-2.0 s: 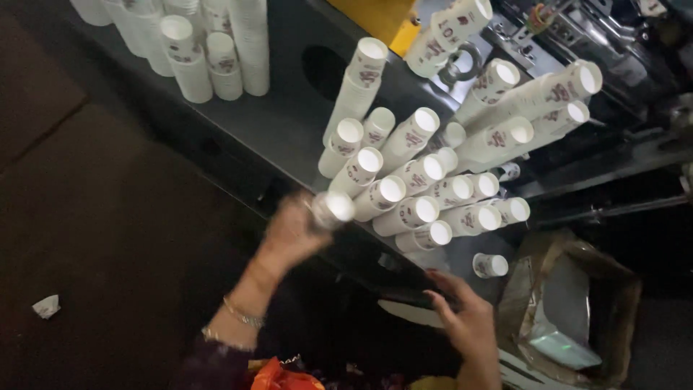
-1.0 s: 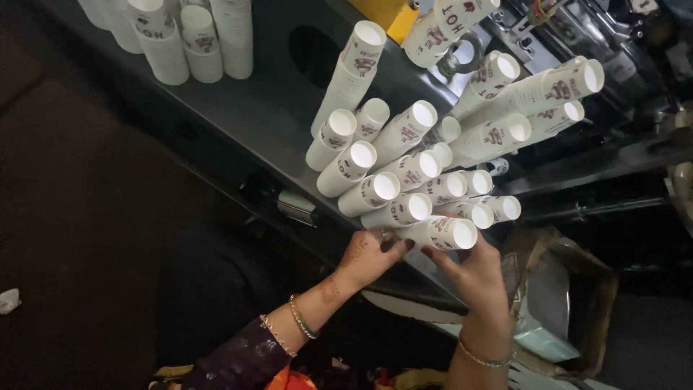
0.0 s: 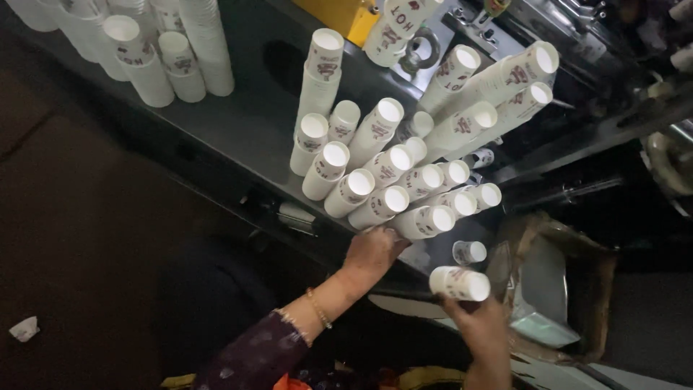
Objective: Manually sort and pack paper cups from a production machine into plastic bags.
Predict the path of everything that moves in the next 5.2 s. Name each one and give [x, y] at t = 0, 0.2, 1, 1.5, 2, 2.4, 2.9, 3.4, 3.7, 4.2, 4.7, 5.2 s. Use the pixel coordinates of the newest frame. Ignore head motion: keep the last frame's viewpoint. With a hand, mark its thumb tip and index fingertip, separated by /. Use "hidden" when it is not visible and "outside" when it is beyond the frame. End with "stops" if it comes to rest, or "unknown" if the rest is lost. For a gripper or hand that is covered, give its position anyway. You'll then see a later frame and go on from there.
short stack of paper cups: [459, 284] [444, 281] [423, 237] [436, 233] [436, 233] [436, 233] [432, 236] [431, 245] [436, 251] [516, 275] [494, 251] [498, 255]
stack of white paper cups: [423, 222] [440, 208] [459, 208] stops
stack of white paper cups: [309, 144] [309, 144] [311, 133] [296, 188] [407, 226] [401, 224] stops
tall stack of paper cups: [319, 79] [319, 79] [319, 79] [319, 79] [319, 79] [319, 79] [326, 85] [294, 86] [310, 89] [409, 253] [446, 251] [457, 247]
left hand: [408, 243]/[392, 243] [415, 226]/[405, 233] [303, 160]/[299, 135] [296, 214]/[281, 187] [375, 248]/[372, 238] [284, 151]/[279, 145] [318, 139]/[305, 116] [294, 145]/[273, 129] [309, 147]/[296, 124] [379, 289]/[370, 249] [413, 276]/[399, 254] [413, 259]/[404, 263]
right hand: [445, 300]/[458, 280] [428, 294]/[441, 269] [407, 245]/[425, 232] [430, 266]/[438, 255] [389, 240]/[407, 228] [401, 248]/[419, 230] [413, 241]/[436, 229] [418, 248]/[437, 238] [422, 255]/[443, 243] [508, 284]/[508, 247] [445, 269]/[464, 242] [433, 262]/[448, 233]

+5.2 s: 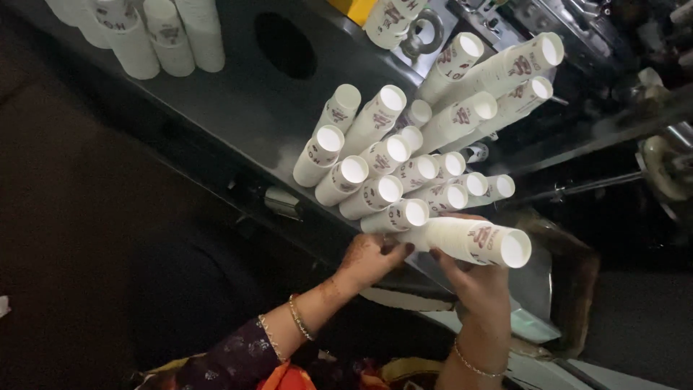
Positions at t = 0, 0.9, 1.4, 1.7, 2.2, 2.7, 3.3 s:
tall stack of paper cups: [457, 237] [532, 276] [422, 236] [428, 233] [433, 233] [429, 233] [434, 227]
single white paper cup: hidden hidden hidden hidden [446, 233] [496, 202] hidden
left hand: [410, 248]/[400, 252] [442, 256]/[433, 254] [371, 245]/[368, 244] [397, 245]/[389, 245] [419, 250]/[409, 248] [415, 247]/[405, 268] [361, 289]/[354, 295]
right hand: [432, 251]/[450, 222] [490, 271]/[525, 252] [399, 251]/[415, 233] [438, 257]/[452, 235] [440, 244]/[450, 235] [499, 212]/[512, 206] [562, 230]/[563, 216]

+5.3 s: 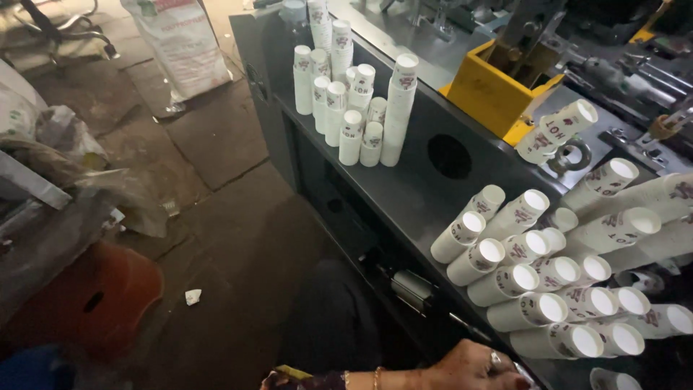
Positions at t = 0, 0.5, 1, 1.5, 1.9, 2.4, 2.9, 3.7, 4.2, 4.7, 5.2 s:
stack of white paper cups: [606, 338] [606, 338] [606, 338] [606, 338] [606, 338] [606, 338] [606, 338] [583, 352] [564, 352] stops
tall stack of paper cups: [556, 342] [556, 342] [556, 342] outside outside outside hidden hidden hidden hidden hidden
clear plastic bag: [524, 376] outside outside [512, 385] outside outside hidden hidden hidden hidden hidden
left hand: [519, 381]/[517, 382] outside outside [482, 359]/[484, 353] outside outside [499, 345]/[513, 341] outside outside outside [548, 358]/[554, 359]

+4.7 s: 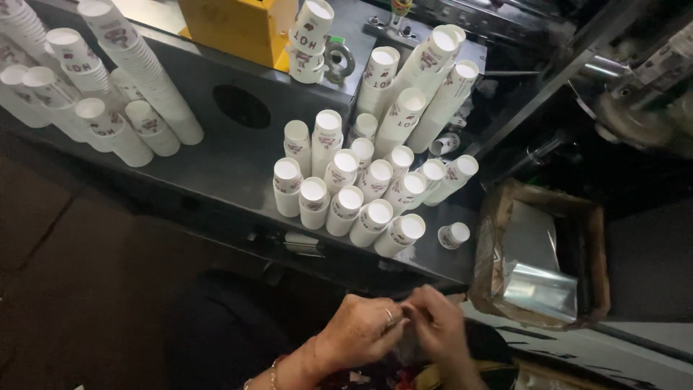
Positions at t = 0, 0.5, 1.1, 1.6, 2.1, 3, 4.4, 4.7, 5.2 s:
stack of white paper cups: [400, 235] [400, 235] [394, 330] [395, 358] hidden hidden hidden hidden hidden
stack of white paper cups: [454, 178] [454, 178] [454, 178] [454, 178] [454, 178] [454, 178] [454, 178] [454, 178] [411, 245]
clear plastic bag: [408, 336] [425, 273] [394, 322] [397, 354] hidden hidden hidden hidden hidden
clear plastic bag: hidden hidden hidden hidden hidden [386, 309] [402, 316] [410, 290] [419, 256]
left hand: [406, 325]/[400, 322] [392, 249]/[398, 245] [385, 265]/[387, 259] [410, 336]/[409, 323] [390, 283]/[398, 293] [378, 275]/[388, 276] [391, 293]/[391, 296] [404, 314]/[402, 307] [383, 250]/[384, 246]
right hand: [404, 308]/[407, 307] [443, 223]/[441, 223] [411, 275]/[407, 271] [414, 358]/[421, 329] [497, 233]/[499, 225] [403, 309]/[410, 289] [411, 293]/[411, 298] [396, 279]/[400, 281] [406, 235]/[411, 225]

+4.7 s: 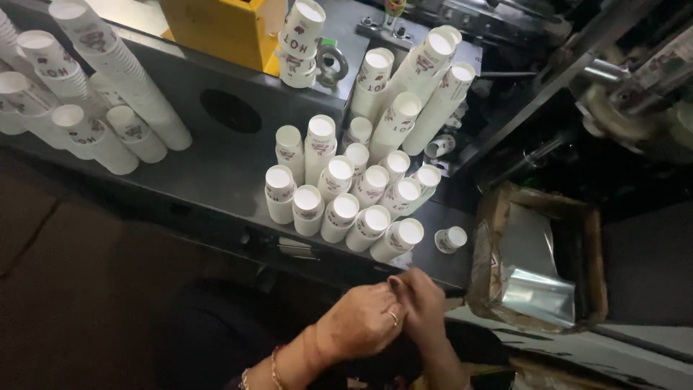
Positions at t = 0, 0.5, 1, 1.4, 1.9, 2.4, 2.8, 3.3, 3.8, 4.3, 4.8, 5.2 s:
stack of white paper cups: [397, 239] [408, 246] [391, 347] [389, 362] hidden hidden hidden hidden hidden hidden hidden hidden
stack of white paper cups: [424, 183] [424, 183] [424, 183] [424, 183] [424, 183] [424, 183] [424, 183] [424, 183] [424, 183] [424, 183] [426, 176] [415, 226]
clear plastic bag: [407, 291] [417, 257] [391, 336] [393, 357] hidden hidden hidden hidden hidden hidden hidden hidden
clear plastic bag: hidden hidden hidden hidden hidden hidden hidden hidden [531, 251] [444, 308] [421, 324] [405, 340]
left hand: [401, 316]/[399, 310] [380, 251]/[381, 246] [386, 276]/[391, 268] [424, 339]/[412, 328] unknown
right hand: [393, 280]/[398, 282] [403, 236]/[408, 226] [402, 299]/[396, 293] [418, 362]/[424, 338] [583, 326]/[578, 315] [503, 228]/[509, 215] [500, 227]/[506, 218] [513, 231]/[518, 229] [552, 230]/[556, 225] [463, 282]/[455, 286] [430, 183]/[434, 170] [427, 242]/[430, 235]

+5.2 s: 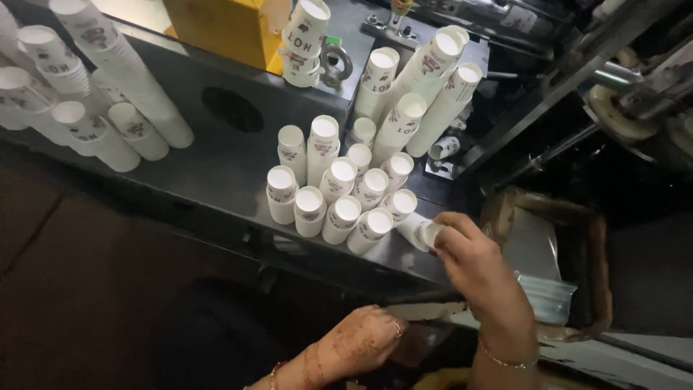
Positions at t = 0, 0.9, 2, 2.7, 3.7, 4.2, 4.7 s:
stack of white paper cups: [420, 232] [402, 243] [396, 276] [418, 370] hidden hidden hidden
clear plastic bag: [407, 347] [392, 359] [403, 270] [423, 358] hidden hidden hidden
clear plastic bag: hidden hidden hidden hidden [520, 258] [527, 261] [427, 332]
left hand: [394, 340]/[393, 338] [375, 306]/[386, 292] [369, 271]/[370, 270] [415, 367]/[419, 339] [401, 311]/[401, 314] [401, 318]/[403, 319] [413, 308]/[417, 303]
right hand: [432, 249]/[435, 241] [437, 335]/[430, 338] [407, 249]/[408, 248] [463, 286]/[461, 286] [523, 249]/[528, 248] [555, 244]/[558, 238] [436, 321]/[426, 316]

